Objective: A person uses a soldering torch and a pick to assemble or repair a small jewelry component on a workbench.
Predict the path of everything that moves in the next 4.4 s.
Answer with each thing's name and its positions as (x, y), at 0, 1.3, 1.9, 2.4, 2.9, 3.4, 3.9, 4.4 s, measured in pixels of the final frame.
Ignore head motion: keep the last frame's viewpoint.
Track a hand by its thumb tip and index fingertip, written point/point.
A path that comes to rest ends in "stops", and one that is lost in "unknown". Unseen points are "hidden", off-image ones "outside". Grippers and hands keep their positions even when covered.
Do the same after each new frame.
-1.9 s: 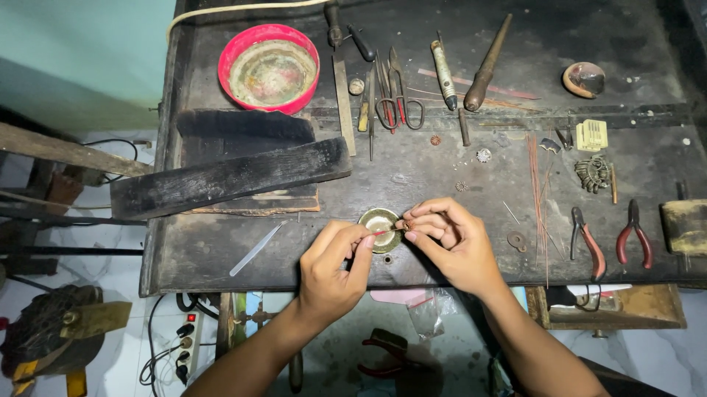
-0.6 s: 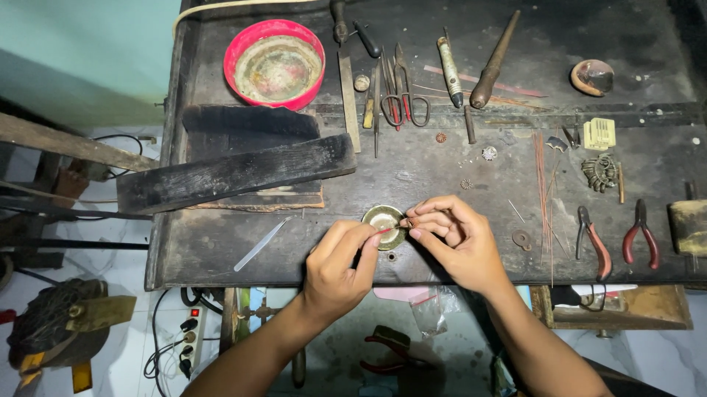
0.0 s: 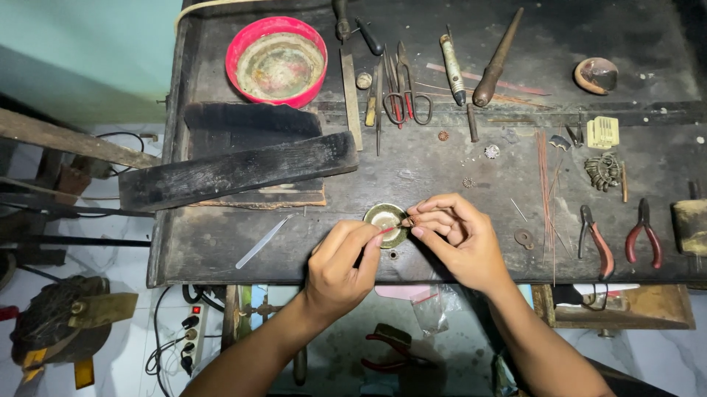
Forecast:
thin red-handled pick: (389, 229) (376, 222) (381, 226) (387, 227) stops
left hand: (376, 233)/(382, 235) (360, 223)/(365, 227) (365, 226)/(369, 232) (373, 229)/(376, 232) (375, 230)/(378, 231) stops

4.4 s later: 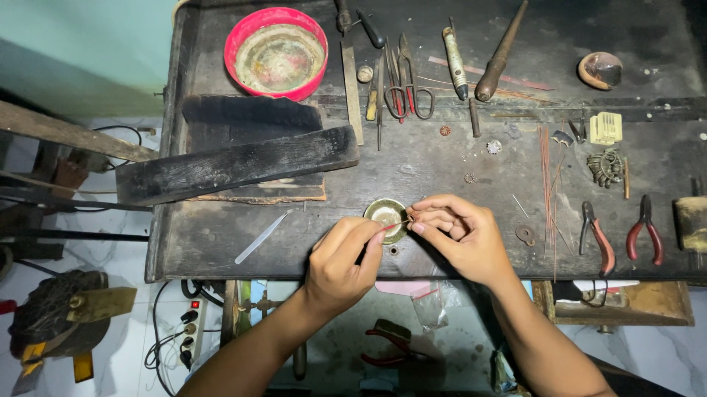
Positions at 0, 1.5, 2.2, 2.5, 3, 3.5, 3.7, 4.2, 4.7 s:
thin red-handled pick: (391, 226) (379, 221) (388, 223) (389, 224) (390, 223) (390, 224) (391, 225) (391, 226) (376, 218)
left hand: (378, 228)/(384, 228) (363, 220)/(367, 226) (375, 226)/(380, 228) (378, 225)/(382, 227) (378, 225)/(382, 225) (379, 226)/(385, 226) (379, 227)/(385, 228) (378, 228)/(384, 228) (360, 218)/(364, 222)

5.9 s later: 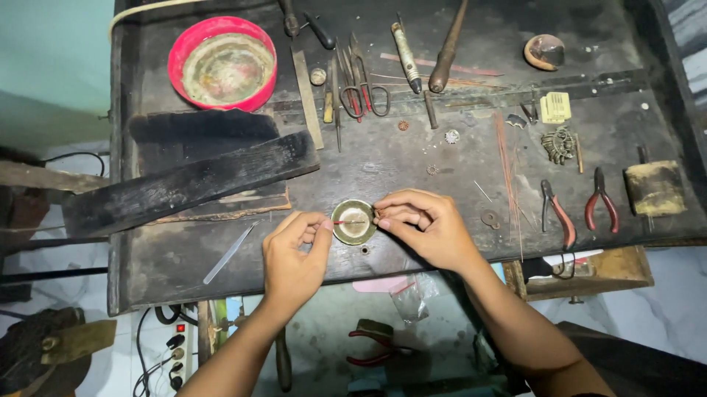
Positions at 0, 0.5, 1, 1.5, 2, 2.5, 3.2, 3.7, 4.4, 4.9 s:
thin red-handled pick: (342, 222) (329, 219) (330, 220) (325, 201) (337, 213) (349, 218) (353, 224) (355, 224) (358, 226) (363, 227)
small copper jewelry piece: (377, 217) (356, 257) (359, 250) (380, 219) (384, 211) (379, 213) stops
left hand: (324, 223)/(330, 225) (309, 222)/(318, 224) (313, 221)/(318, 227) (310, 202)/(316, 207) (323, 213)/(328, 215) (331, 221)/(336, 225) (340, 228)/(345, 230) (341, 229)/(346, 231) (342, 233)/(348, 233) (346, 234)/(350, 233)
right hand: (381, 223)/(378, 205) (358, 262)/(357, 249) (362, 258)/(359, 240) (381, 229)/(382, 211) (387, 218)/(388, 201) (385, 221)/(385, 204) stops

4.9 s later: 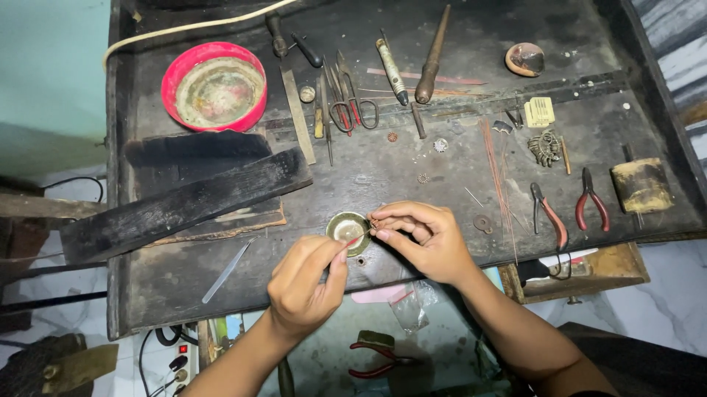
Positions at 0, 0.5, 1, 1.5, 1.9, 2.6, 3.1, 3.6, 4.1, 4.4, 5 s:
thin red-handled pick: (355, 239) (338, 233) (333, 234) (336, 231) (337, 236) (340, 237) (342, 239) (341, 239) (342, 240) (333, 237) (335, 233)
left hand: (338, 248)/(342, 246) (321, 238)/(326, 241) (317, 236)/(320, 237) (320, 236)/(325, 236) (320, 237)/(324, 240) (329, 240)/(333, 241) (331, 242)/(335, 241) (330, 244)/(335, 244) (330, 245)/(335, 245) (320, 239)/(324, 241) (320, 236)/(323, 238)

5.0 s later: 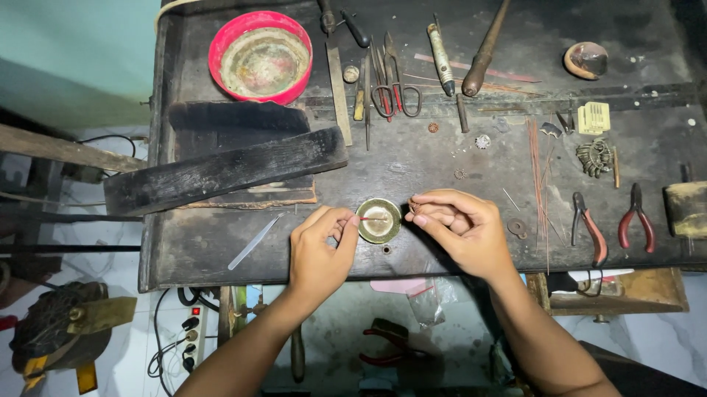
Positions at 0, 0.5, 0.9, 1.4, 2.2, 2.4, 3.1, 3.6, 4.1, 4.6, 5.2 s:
thin red-handled pick: (368, 218) (375, 220) (379, 224) (381, 224) (383, 226) (383, 229) (372, 221) (369, 218) (372, 220) (381, 228) (382, 230)
left hand: (353, 220)/(355, 222) (356, 221)/(362, 227) (366, 226)/(371, 226) (367, 227)/(372, 227) (367, 230)/(373, 230) (368, 232)/(373, 230) (359, 222)/(362, 224) (353, 217)/(356, 221) (354, 220)/(359, 226) (365, 233)/(370, 233) (368, 234)/(371, 233)

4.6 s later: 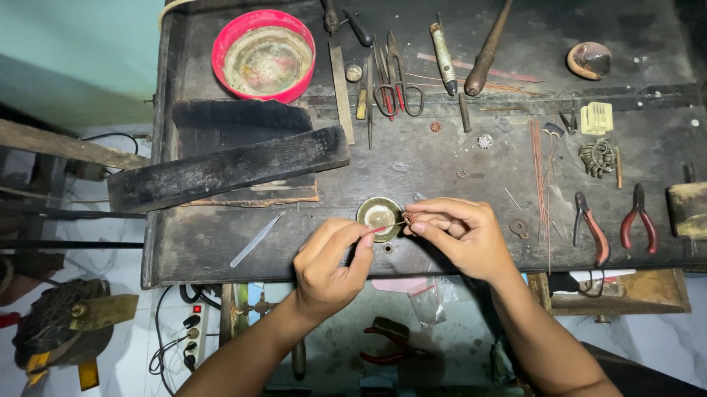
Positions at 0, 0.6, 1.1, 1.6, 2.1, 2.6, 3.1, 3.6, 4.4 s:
thin red-handled pick: (383, 227) (385, 228) (381, 231) (369, 224) (358, 225) stops
small copper jewelry piece: (407, 221) (407, 221) (406, 220) (405, 219) (338, 184) (279, 153) (280, 153) (280, 152) (272, 154)
left hand: (368, 231)/(372, 232) (370, 233)/(374, 232) (365, 232)/(369, 233) (359, 225)/(357, 222) (390, 274)/(387, 268) (388, 277)/(387, 266) (388, 277)/(387, 267) (392, 275)/(389, 265) (381, 274)/(371, 281)
right hand: (415, 226)/(411, 209) (415, 227)/(410, 210) (414, 227)/(410, 210) (411, 229)/(410, 210) (363, 192)/(359, 178) (283, 158)/(281, 147) (283, 158)/(280, 145) (283, 157)/(280, 146) (381, 226)/(384, 212)

